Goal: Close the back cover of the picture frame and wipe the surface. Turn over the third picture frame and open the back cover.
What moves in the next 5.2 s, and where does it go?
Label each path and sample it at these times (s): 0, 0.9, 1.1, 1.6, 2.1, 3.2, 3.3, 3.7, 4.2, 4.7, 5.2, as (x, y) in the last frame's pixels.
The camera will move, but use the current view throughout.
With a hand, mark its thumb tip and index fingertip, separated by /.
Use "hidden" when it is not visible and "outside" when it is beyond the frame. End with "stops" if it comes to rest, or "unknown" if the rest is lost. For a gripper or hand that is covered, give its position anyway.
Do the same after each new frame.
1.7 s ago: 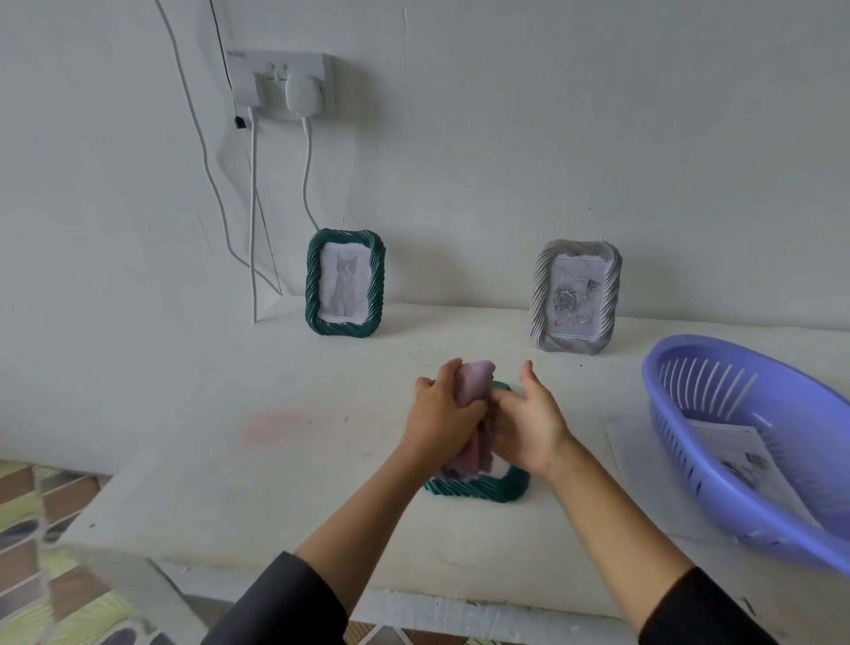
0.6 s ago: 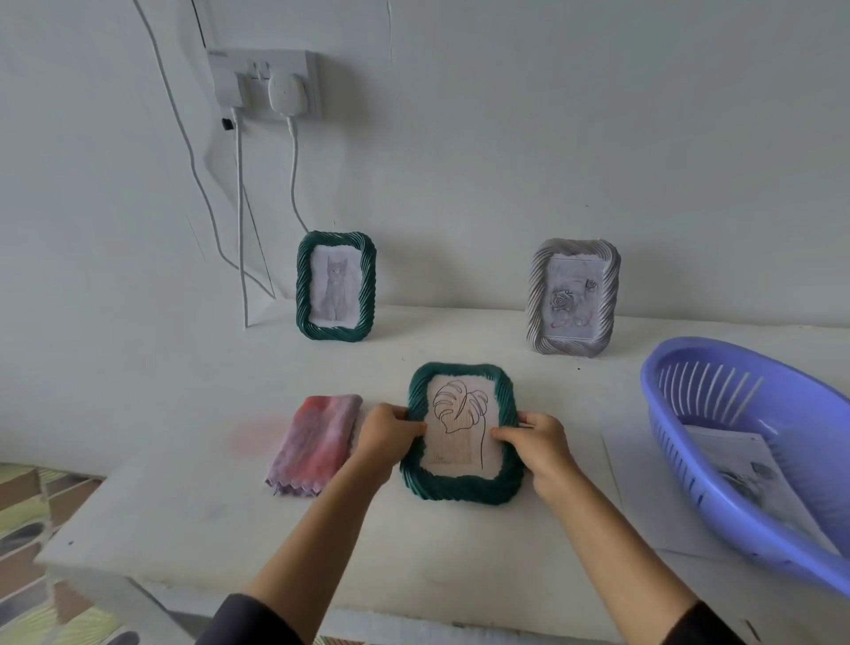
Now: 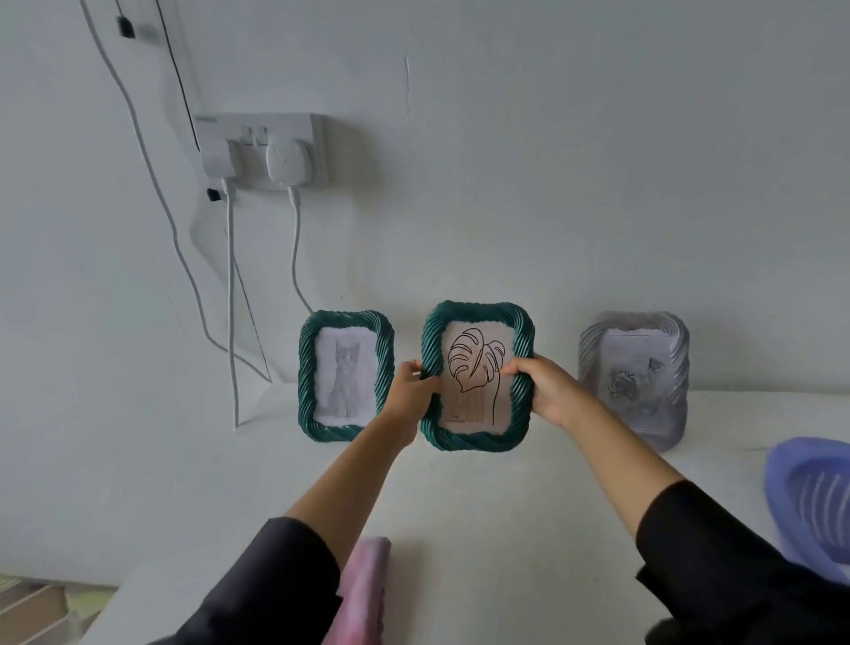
gray picture frame: (635, 379) (635, 379) (635, 379) (635, 379) (633, 382) (667, 499) (695, 564) outside outside stops
brown cardboard back cover: hidden hidden hidden hidden hidden (786, 576) (763, 601) outside outside stops
paper with flower sketch: (635, 379) (635, 379) (635, 379) (635, 379) (633, 382) (651, 492) (671, 552) hidden hidden hidden hidden
left hand: (437, 385)/(433, 371) (440, 430)/(434, 403) (441, 430)/(434, 402) (466, 414)/(429, 380) (599, 432)/(573, 363) (577, 459)/(559, 443) (593, 454)/(567, 440) (533, 553)/(558, 536) (498, 549)/(497, 530) (504, 540)/(499, 535) (509, 529)/(506, 533)
right hand: (500, 374)/(498, 365) (506, 424)/(515, 399) (507, 423)/(516, 397) (531, 428)/(548, 410) (674, 403)/(704, 360) (698, 475)/(697, 450) (683, 527)/(699, 510) (637, 597)/(612, 562) outside/(604, 622) (594, 539)/(590, 543) (588, 527)/(591, 532)

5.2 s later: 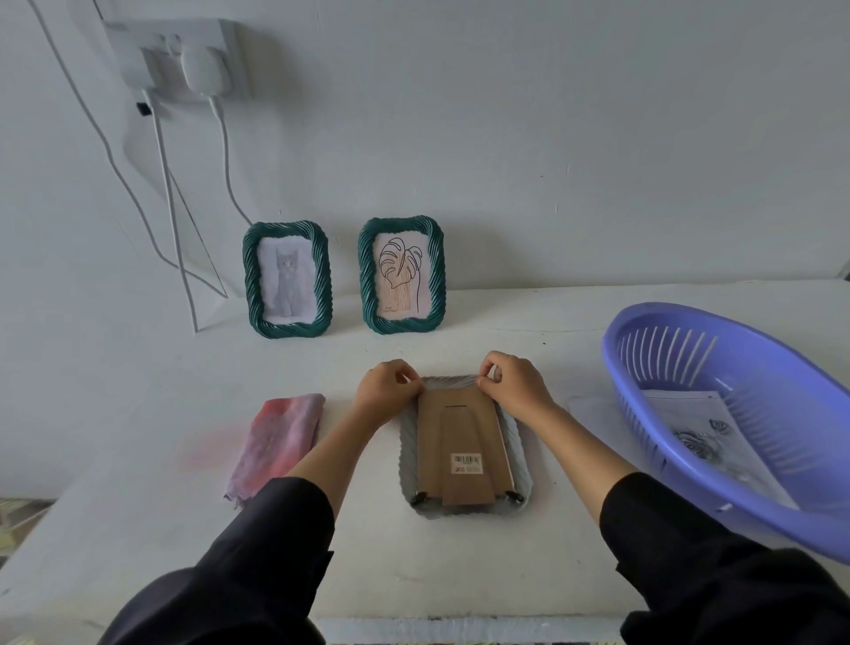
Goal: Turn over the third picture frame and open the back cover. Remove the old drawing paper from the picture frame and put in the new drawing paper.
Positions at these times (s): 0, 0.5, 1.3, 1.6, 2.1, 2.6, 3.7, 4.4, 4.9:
brown cardboard back cover: (462, 446) (462, 446) (462, 446) (462, 446) (463, 433) (465, 433) (372, 427) (362, 431) (362, 431)
paper with flower sketch: hidden hidden hidden hidden hidden hidden (464, 432) (462, 433) (509, 388)
paper with rose drawing: (708, 444) (708, 444) (708, 444) (708, 444) (708, 444) (708, 444) (708, 444) (708, 444) (816, 480)
purple plastic basket: (737, 428) (737, 428) (737, 428) (737, 428) (737, 428) (737, 428) (737, 428) (737, 428) (801, 431)
left hand: (420, 383)/(418, 386) (424, 423)/(422, 425) (430, 526)/(436, 513) (430, 482)/(433, 464) (423, 415)/(421, 408) (431, 413)/(431, 408) (332, 410)/(339, 389) (436, 420)/(415, 408) (468, 381)/(466, 380)
right hand: (480, 377)/(482, 380) (501, 455)/(494, 442) (495, 521)/(505, 515) (500, 502)/(502, 493) (493, 431)/(494, 405) (496, 428)/(495, 402) (500, 431)/(495, 404) (501, 428)/(495, 403) (643, 393)/(668, 336)

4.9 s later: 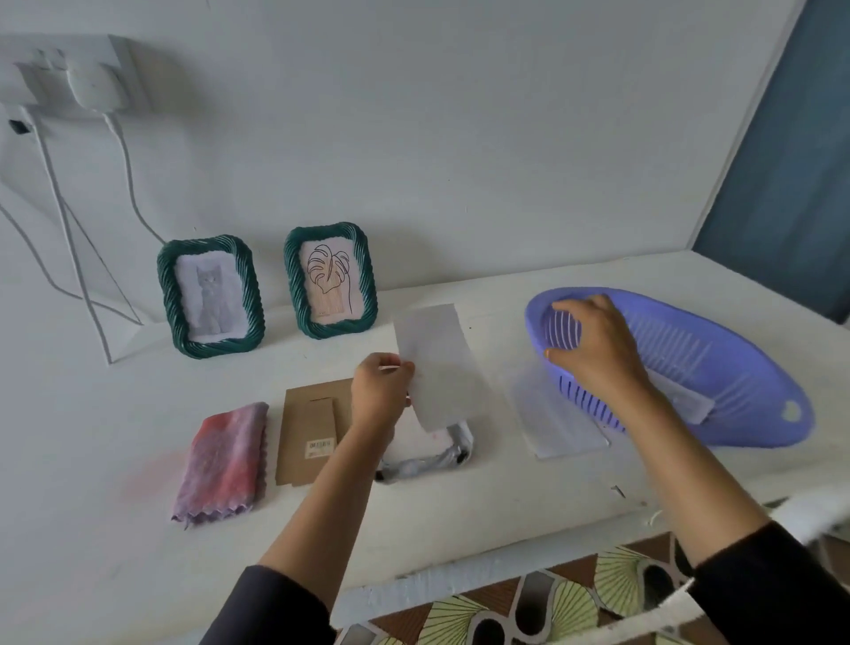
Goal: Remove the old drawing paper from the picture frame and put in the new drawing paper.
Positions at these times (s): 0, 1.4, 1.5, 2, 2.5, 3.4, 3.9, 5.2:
paper with flower sketch: (441, 366) (553, 408) stops
paper with rose drawing: (677, 399) (656, 370) (656, 370) (614, 373) (626, 327) (391, 419) (398, 421) (396, 440)
purple plastic basket: (668, 367) (633, 355) stops
left hand: (404, 365)/(403, 365) (522, 392)/(505, 382) (519, 386)/(493, 374) (573, 351)/(558, 333) (525, 317)/(520, 319) (373, 395)/(354, 381) (381, 416)/(364, 395) (318, 422)/(283, 404)
right hand: (548, 351)/(561, 303) (534, 355)/(553, 362) (536, 342)/(565, 370) (618, 397)/(636, 377) (630, 308)/(642, 305) (433, 405)/(437, 384) (436, 412)/(434, 393) (432, 412)/(431, 386)

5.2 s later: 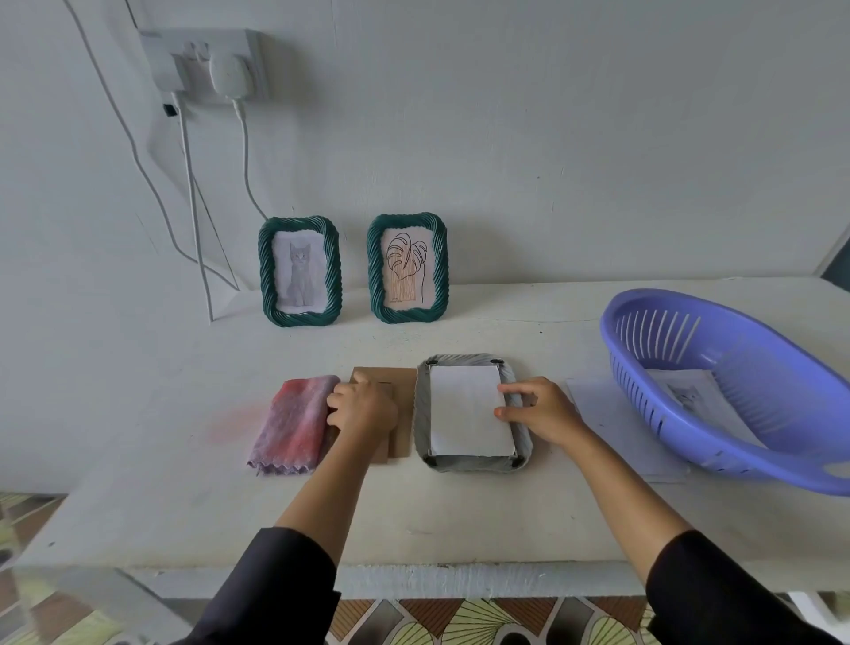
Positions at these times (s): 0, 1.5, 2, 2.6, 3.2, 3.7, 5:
brown cardboard back cover: (382, 414) (475, 401) (473, 406) (471, 412) stops
left hand: (381, 401)/(352, 379) (458, 393)/(459, 396) (444, 393)/(425, 395) (443, 397)/(426, 389) (423, 430)/(422, 433) (431, 441)/(425, 438) (443, 452)/(444, 445)
right hand: (493, 411)/(495, 385) (500, 398)/(498, 379) (497, 399)/(498, 382) (497, 384)/(494, 375) (509, 431)/(512, 431) (510, 441)/(514, 444) (500, 450)/(504, 444)

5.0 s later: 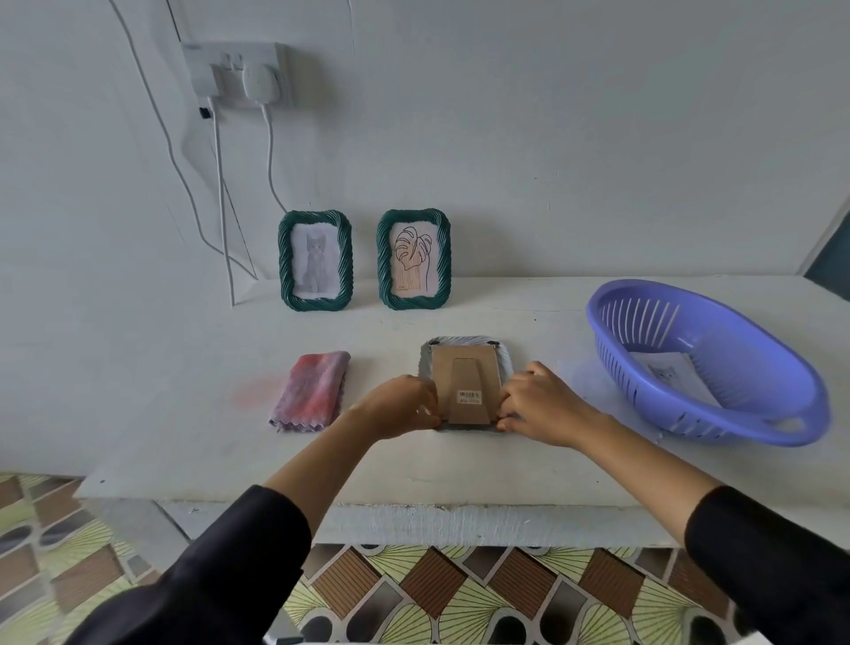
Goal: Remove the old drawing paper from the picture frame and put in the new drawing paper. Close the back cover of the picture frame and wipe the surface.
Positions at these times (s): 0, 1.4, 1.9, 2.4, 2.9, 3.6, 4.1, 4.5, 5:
pink and purple cloth: (311, 391) (311, 391) (311, 391) (311, 391) (311, 391) (311, 391) (311, 390) (336, 380) (468, 320)
gray picture frame: (466, 383) (466, 383) (466, 383) (466, 383) (495, 352) (436, 389) (429, 386) stops
brown cardboard back cover: (466, 384) (466, 384) (466, 384) (466, 384) (493, 355) hidden hidden hidden hidden
left hand: (442, 415)/(442, 412) (434, 343)/(437, 338) (436, 345)/(438, 345) (423, 359)/(432, 355) (451, 314)/(452, 314) (397, 371)/(392, 351) (353, 372)/(308, 348) (345, 349)/(335, 347) (397, 333)/(391, 325)
right hand: (492, 414)/(496, 411) (494, 348)/(494, 351) (499, 344)/(491, 347) (506, 368)/(505, 354) (508, 313)/(506, 300) (466, 375)/(473, 355) (469, 376)/(474, 354) (456, 347)/(476, 327) (462, 304)/(461, 295)

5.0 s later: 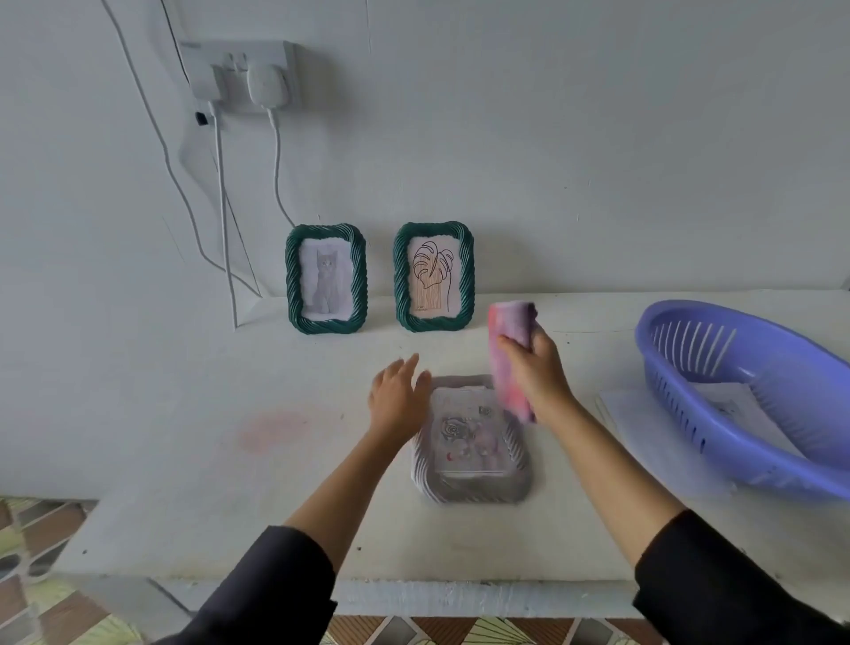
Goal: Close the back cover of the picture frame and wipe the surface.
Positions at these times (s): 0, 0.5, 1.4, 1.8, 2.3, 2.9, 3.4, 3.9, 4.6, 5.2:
pink and purple cloth: (511, 359) (494, 430) (494, 448) (506, 454) (505, 417) (516, 430) (483, 406) (299, 432) (284, 438) (284, 438)
gray picture frame: (470, 439) (470, 439) (470, 439) (470, 439) (470, 439) (470, 439) (470, 439) (470, 439) (482, 442) (557, 290)
paper with rose drawing: (469, 431) (469, 431) (469, 431) (469, 431) (469, 431) (469, 431) (469, 431) (469, 431) (486, 432) (571, 279)
left hand: (424, 368)/(415, 357) (419, 397)/(420, 377) (421, 396)/(422, 378) (421, 397)/(422, 379) (420, 397)/(422, 378) (421, 397)/(421, 378) (498, 362)/(458, 340) (337, 404)/(309, 373) (425, 431)/(410, 426) (494, 303)/(487, 286)
right hand: (500, 339)/(498, 327) (467, 445)/(454, 411) (488, 453)/(457, 428) (514, 456)/(467, 433) (517, 416)/(475, 400) (515, 429)/(469, 418) (480, 351)/(455, 366) (501, 400)/(494, 395) (510, 432)/(529, 444) (567, 314)/(555, 302)

